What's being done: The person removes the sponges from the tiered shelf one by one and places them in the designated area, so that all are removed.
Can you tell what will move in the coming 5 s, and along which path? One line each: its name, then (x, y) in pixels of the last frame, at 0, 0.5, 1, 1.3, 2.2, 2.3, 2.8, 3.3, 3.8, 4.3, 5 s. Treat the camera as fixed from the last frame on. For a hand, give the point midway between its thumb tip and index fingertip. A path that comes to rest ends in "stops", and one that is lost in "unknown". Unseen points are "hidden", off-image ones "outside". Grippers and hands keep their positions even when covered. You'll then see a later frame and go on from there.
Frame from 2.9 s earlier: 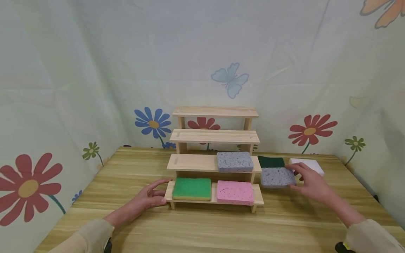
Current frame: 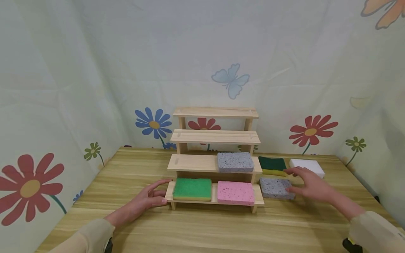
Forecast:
right hand: (278, 179) (276, 163) (269, 156) (261, 156) (244, 155) (242, 155) (239, 157) (238, 159) (237, 161) (238, 161) (244, 159)

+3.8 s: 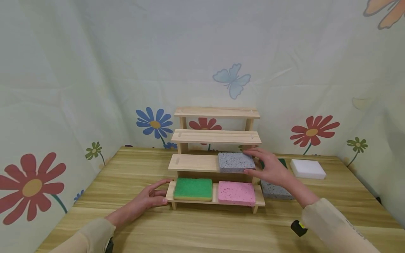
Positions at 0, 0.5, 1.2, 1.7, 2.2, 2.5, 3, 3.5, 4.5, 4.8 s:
gray speckled sponge: (237, 162) (238, 162) (242, 160) (246, 158) (253, 159) (261, 159) (277, 159) (297, 156) (315, 162) (315, 167)
right hand: (238, 161) (239, 161) (245, 159) (248, 157) (256, 158) (263, 158) (279, 158) (298, 156) (316, 160) (315, 165)

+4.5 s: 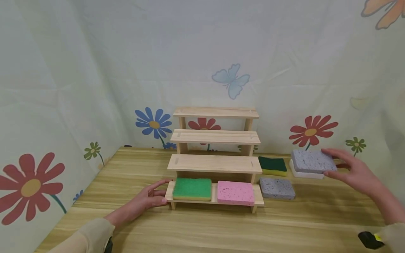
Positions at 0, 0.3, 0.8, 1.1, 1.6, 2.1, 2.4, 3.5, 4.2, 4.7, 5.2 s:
gray speckled sponge: (314, 162) (313, 166) (313, 174) (314, 178) (317, 186) (317, 189) stops
right hand: (315, 160) (314, 165) (314, 172) (315, 176) (316, 184) (317, 188) (317, 189) (317, 184) (306, 174) (288, 171) (265, 173)

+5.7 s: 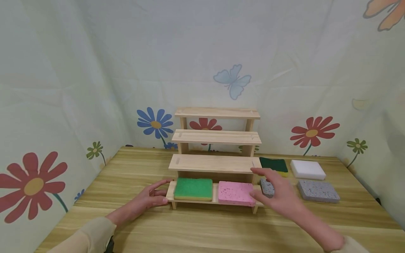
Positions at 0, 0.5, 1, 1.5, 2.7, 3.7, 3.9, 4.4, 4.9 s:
bright green and yellow sponge: (194, 189) (194, 189) (194, 189) (194, 189) (194, 189) (195, 189) (196, 190) (203, 191) (216, 192)
right hand: (245, 179) (226, 184) (211, 186) (203, 186) (201, 187) (202, 188) (202, 189) (209, 189) (222, 189)

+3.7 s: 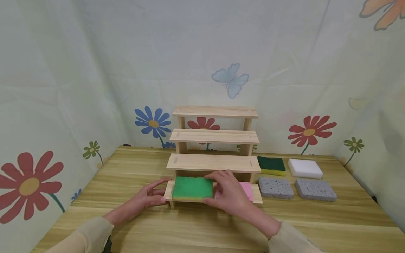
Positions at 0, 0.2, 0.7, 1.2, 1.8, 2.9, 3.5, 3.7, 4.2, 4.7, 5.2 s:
bright green and yellow sponge: (193, 188) (194, 189) (201, 190) (214, 191) (246, 186) (283, 189) (285, 203) (287, 208) (286, 216) (287, 221) (288, 222)
right hand: (200, 187) (200, 188) (207, 188) (220, 188) (251, 184) (288, 190) (289, 202) (290, 205) (290, 214) (290, 219) (290, 219)

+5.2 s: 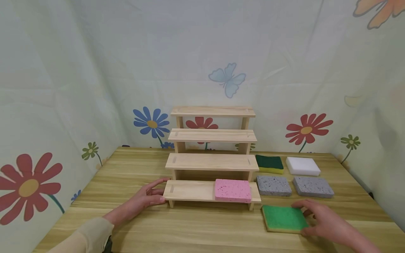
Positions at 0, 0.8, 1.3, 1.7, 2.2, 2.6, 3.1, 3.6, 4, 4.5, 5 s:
right hand: (288, 217) (287, 215) (286, 211) (283, 203) (278, 195) (271, 189) (259, 186) (248, 185) (242, 185) (238, 186) (236, 188)

